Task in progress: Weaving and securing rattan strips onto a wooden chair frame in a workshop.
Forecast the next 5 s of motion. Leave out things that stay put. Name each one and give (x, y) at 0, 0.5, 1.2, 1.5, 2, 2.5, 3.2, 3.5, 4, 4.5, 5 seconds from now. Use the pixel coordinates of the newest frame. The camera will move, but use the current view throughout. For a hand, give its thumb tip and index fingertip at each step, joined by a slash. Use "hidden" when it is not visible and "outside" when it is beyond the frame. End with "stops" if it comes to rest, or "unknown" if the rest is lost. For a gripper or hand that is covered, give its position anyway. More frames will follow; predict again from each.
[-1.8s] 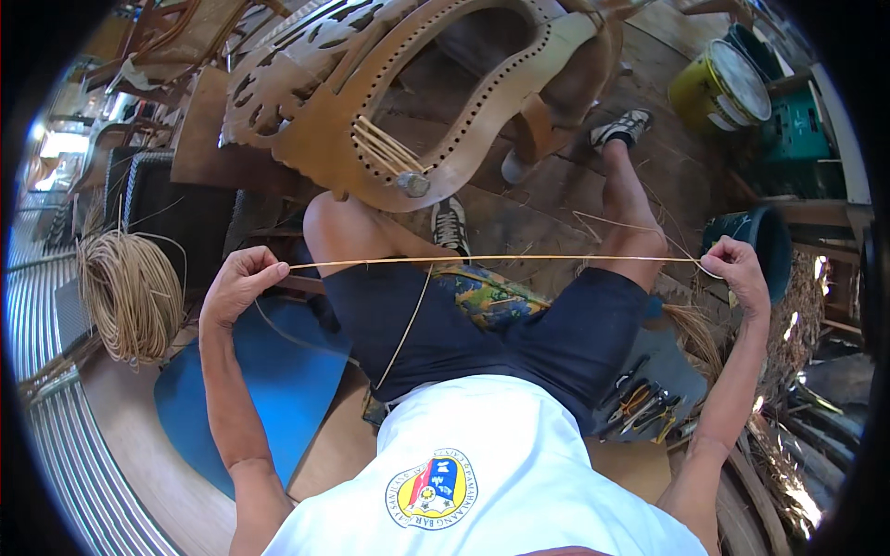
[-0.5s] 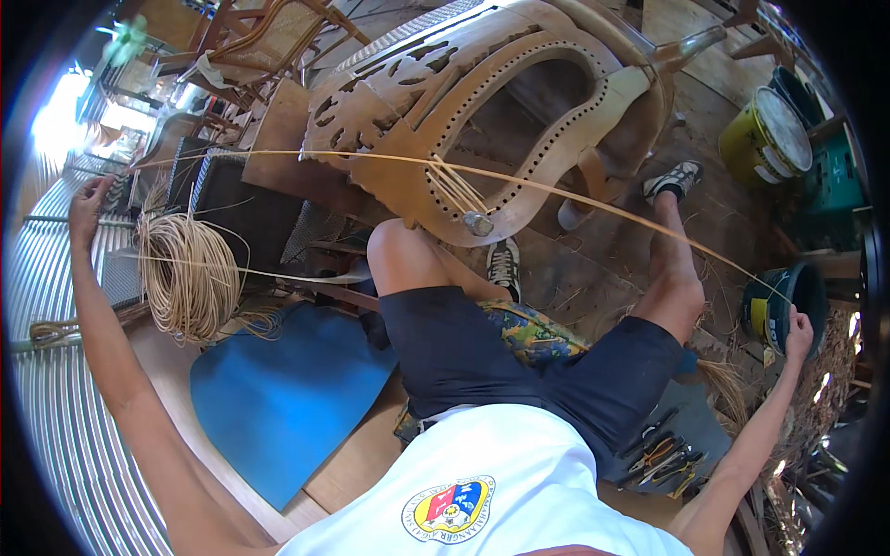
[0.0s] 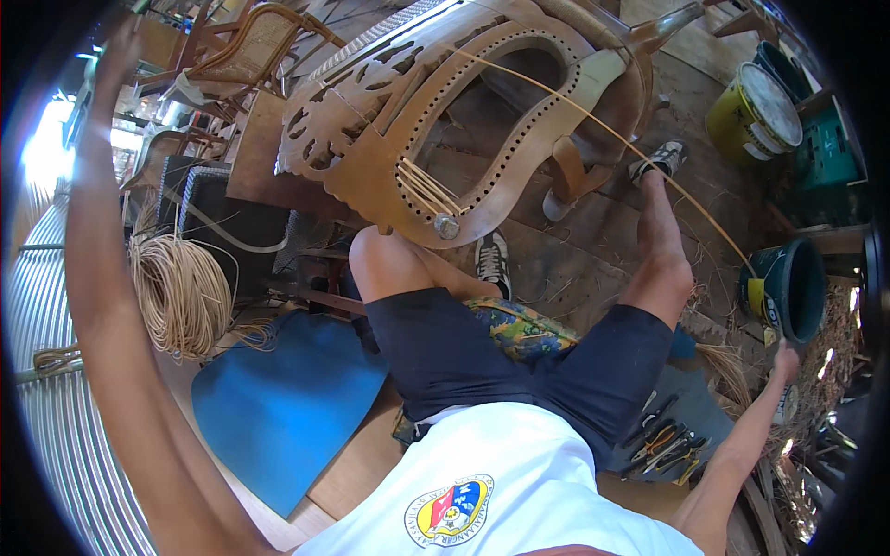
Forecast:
long thin rattan strip: (570, 103) (671, 122) (687, 244) (677, 247) (693, 266) (673, 242) (629, 314) (622, 285) (607, 332) (614, 334) (583, 312)
right hand: (790, 335)/(790, 353) (728, 388)/(725, 386) (691, 271)/(690, 268) (662, 290)/(663, 286) (697, 287)/(697, 287) (659, 278)/(658, 278) (702, 372)/(703, 373) (743, 407)/(745, 403) (656, 376)/(655, 372) (693, 401)/(692, 401) (641, 405)/(643, 401)

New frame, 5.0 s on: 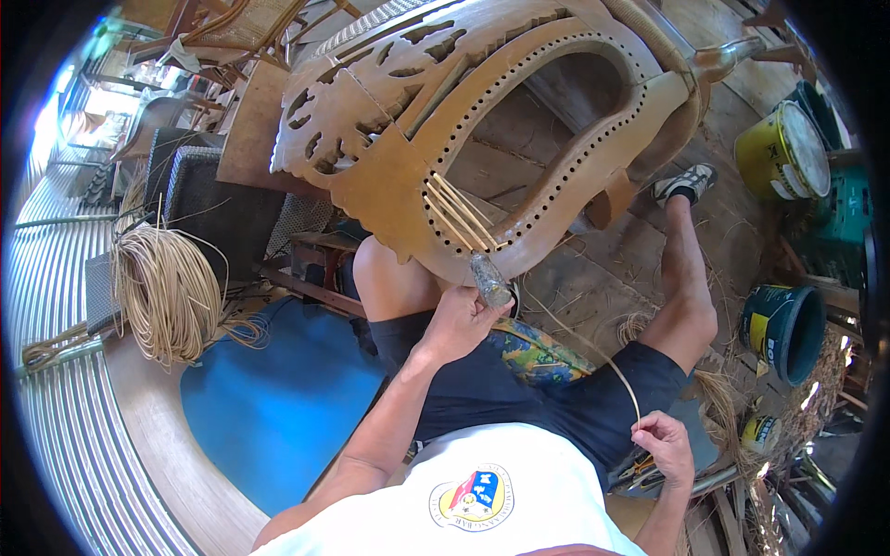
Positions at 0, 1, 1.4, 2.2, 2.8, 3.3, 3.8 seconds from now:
long thin rattan strip: (591, 347) (613, 246) (551, 288) (527, 200) (392, 232) (457, 123) (654, 227)
left hand: (507, 304)/(504, 289) (498, 339)/(497, 323) (531, 354)/(527, 323) unknown
right hand: (635, 435)/(637, 431) (563, 268)/(568, 260) (558, 359)/(554, 355) (562, 368)/(563, 366) (561, 253)/(563, 246) (599, 278)/(604, 277) (576, 289)/(574, 285)

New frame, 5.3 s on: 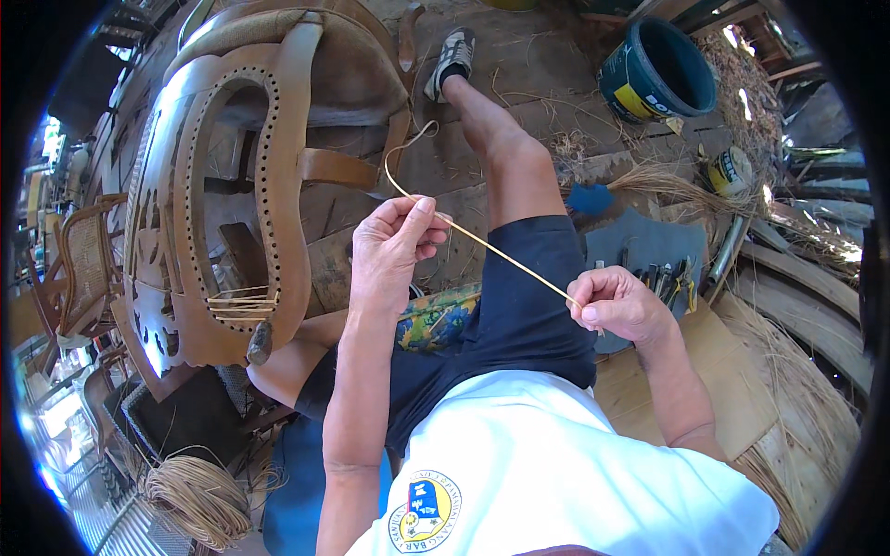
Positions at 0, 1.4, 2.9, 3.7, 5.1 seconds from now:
long thin rattan strip: (501, 254) (474, 253) (305, 232) (305, 217) (327, 256)
left hand: (429, 201)/(431, 204) (366, 205)/(384, 210) (330, 309)/(339, 301) (294, 302)/(305, 277) (277, 297)/(287, 270)
right hand: (589, 315)/(582, 313) (623, 328)/(617, 328) (307, 290)/(305, 286) (312, 290)/(297, 294) (306, 305)/(293, 302)

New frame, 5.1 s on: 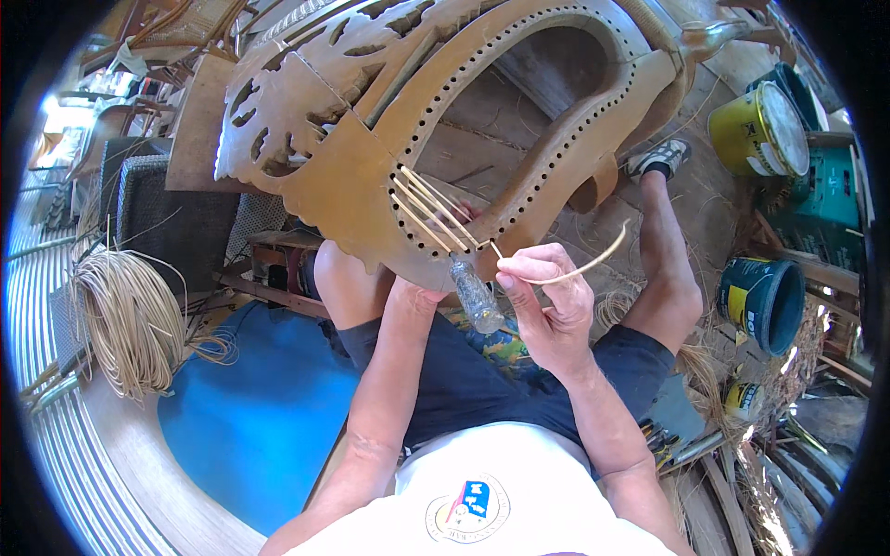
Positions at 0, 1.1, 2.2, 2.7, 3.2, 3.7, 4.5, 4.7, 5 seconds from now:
long thin rattan strip: (584, 268) (582, 314) (575, 229) (583, 243) (595, 217) (493, 110) (556, 202) (559, 225) (562, 187)
left hand: (429, 218)/(458, 204) (446, 209)/(468, 198) (423, 242)/(435, 224) (395, 243)/(412, 225) (402, 247)/(424, 238) (379, 169)/(402, 172) (428, 180)/(456, 187) (429, 179)/(457, 189) (392, 185)/(442, 189)
right hand: (505, 276)/(505, 266) (507, 287)/(513, 267) (507, 262)/(508, 253) (506, 264)/(511, 257) (515, 244)/(522, 233) (543, 288)/(546, 279) (528, 304)/(531, 301) (524, 303)/(527, 300) (521, 300)/(525, 296)

